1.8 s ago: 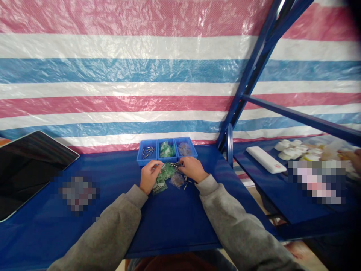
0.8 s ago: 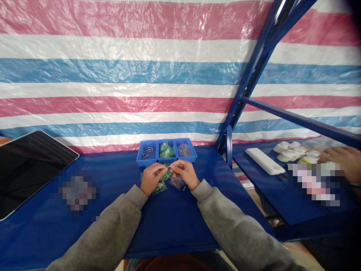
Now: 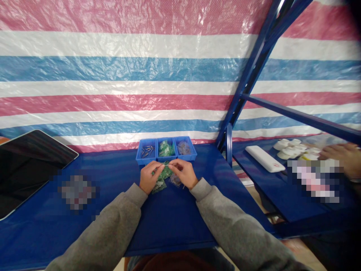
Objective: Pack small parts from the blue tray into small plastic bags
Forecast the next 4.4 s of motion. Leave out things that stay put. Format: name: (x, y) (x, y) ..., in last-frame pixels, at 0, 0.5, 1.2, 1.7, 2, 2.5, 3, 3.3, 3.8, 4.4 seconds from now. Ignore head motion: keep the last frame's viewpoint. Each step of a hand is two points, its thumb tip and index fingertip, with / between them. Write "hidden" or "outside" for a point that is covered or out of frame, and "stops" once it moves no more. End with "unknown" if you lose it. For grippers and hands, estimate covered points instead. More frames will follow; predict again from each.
small metal pin: (166, 166) (165, 166) (166, 168) (166, 168) (166, 166) (166, 167) (166, 166) (166, 167) (164, 167) (151, 152)
left hand: (164, 168)/(165, 169) (163, 168)/(165, 167) (165, 171)/(163, 167) (167, 172)/(166, 166) (162, 167)/(163, 167) (163, 169)/(165, 166) (164, 169)/(166, 166) (165, 170)/(167, 165) (162, 167)/(162, 168) (151, 155)/(153, 150)
right hand: (170, 166)/(169, 166) (168, 169)/(168, 172) (170, 167)/(167, 167) (170, 167)/(169, 170) (170, 167)/(169, 169) (169, 167)/(169, 173) (174, 163)/(171, 168) (169, 168)/(168, 168) (168, 169)/(169, 175) (172, 165)/(171, 169)

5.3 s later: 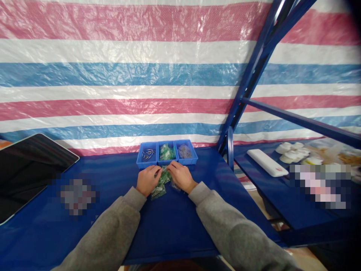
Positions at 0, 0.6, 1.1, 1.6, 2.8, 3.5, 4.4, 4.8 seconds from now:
left hand: (161, 170)/(162, 170) (163, 170)/(164, 171) (167, 172)/(166, 173) (165, 172)/(163, 174) (166, 172)/(166, 173) (167, 173)/(165, 179) (168, 174)/(168, 174) (166, 170)/(167, 173)
right hand: (169, 170)/(166, 171) (171, 168)/(171, 164) (171, 170)/(171, 170) stops

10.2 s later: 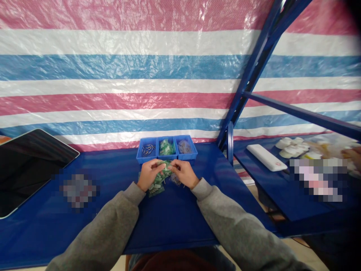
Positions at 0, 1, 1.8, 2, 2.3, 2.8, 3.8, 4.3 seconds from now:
small bag of green parts: (166, 166) (167, 164) (167, 164) (166, 163) (166, 163) (166, 149) stops
small clear bag of brownish parts: (175, 178) (175, 178) (175, 178) (175, 178) (175, 178) (175, 178) (178, 177) (169, 162)
left hand: (165, 166)/(165, 165) (166, 167)/(167, 167) (165, 167)/(164, 170) (165, 166)/(163, 169) (163, 164)/(163, 167) (154, 159)/(152, 150) (158, 163)/(162, 164) (165, 166)/(167, 160)
right hand: (169, 167)/(171, 171) (169, 168)/(170, 169) (170, 165)/(175, 170) (170, 165)/(171, 167) (170, 164)/(173, 169) (172, 159)/(179, 142) (179, 190)/(175, 173) (174, 164)/(170, 163)

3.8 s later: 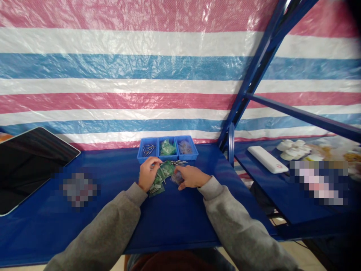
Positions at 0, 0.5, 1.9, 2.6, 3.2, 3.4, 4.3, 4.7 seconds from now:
small clear bag of brownish parts: (178, 178) (170, 162) (167, 165) (168, 166) stops
left hand: (159, 163)/(163, 164) (166, 166)/(167, 160) (166, 165)/(164, 171) (168, 168)/(168, 169) (167, 167)/(168, 166) stops
right hand: (180, 190)/(176, 173) (175, 164)/(171, 164) (171, 166)/(171, 168) stops

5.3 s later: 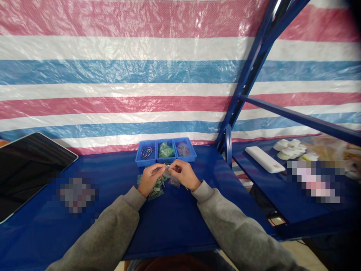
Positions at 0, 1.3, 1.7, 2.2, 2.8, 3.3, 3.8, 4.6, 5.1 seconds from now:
small clear bag of brownish parts: (167, 169) (164, 169) (166, 170) (166, 167) (168, 169) (168, 170) (167, 170) (167, 167) (178, 154)
left hand: (165, 169)/(167, 168) (162, 166)/(163, 167) (164, 168)/(164, 170) (166, 169)/(165, 169) (167, 171)/(163, 173) (169, 173)/(168, 175) (167, 172)/(164, 174) (164, 169)/(163, 170) (158, 163)/(161, 161)
right hand: (169, 169)/(171, 172) (167, 172)/(167, 173) (168, 172)/(168, 174) (170, 169)/(170, 171) (169, 169)/(170, 171) (170, 168)/(171, 171) (169, 167)/(170, 170) (167, 170)/(168, 169) (178, 157)/(177, 158)

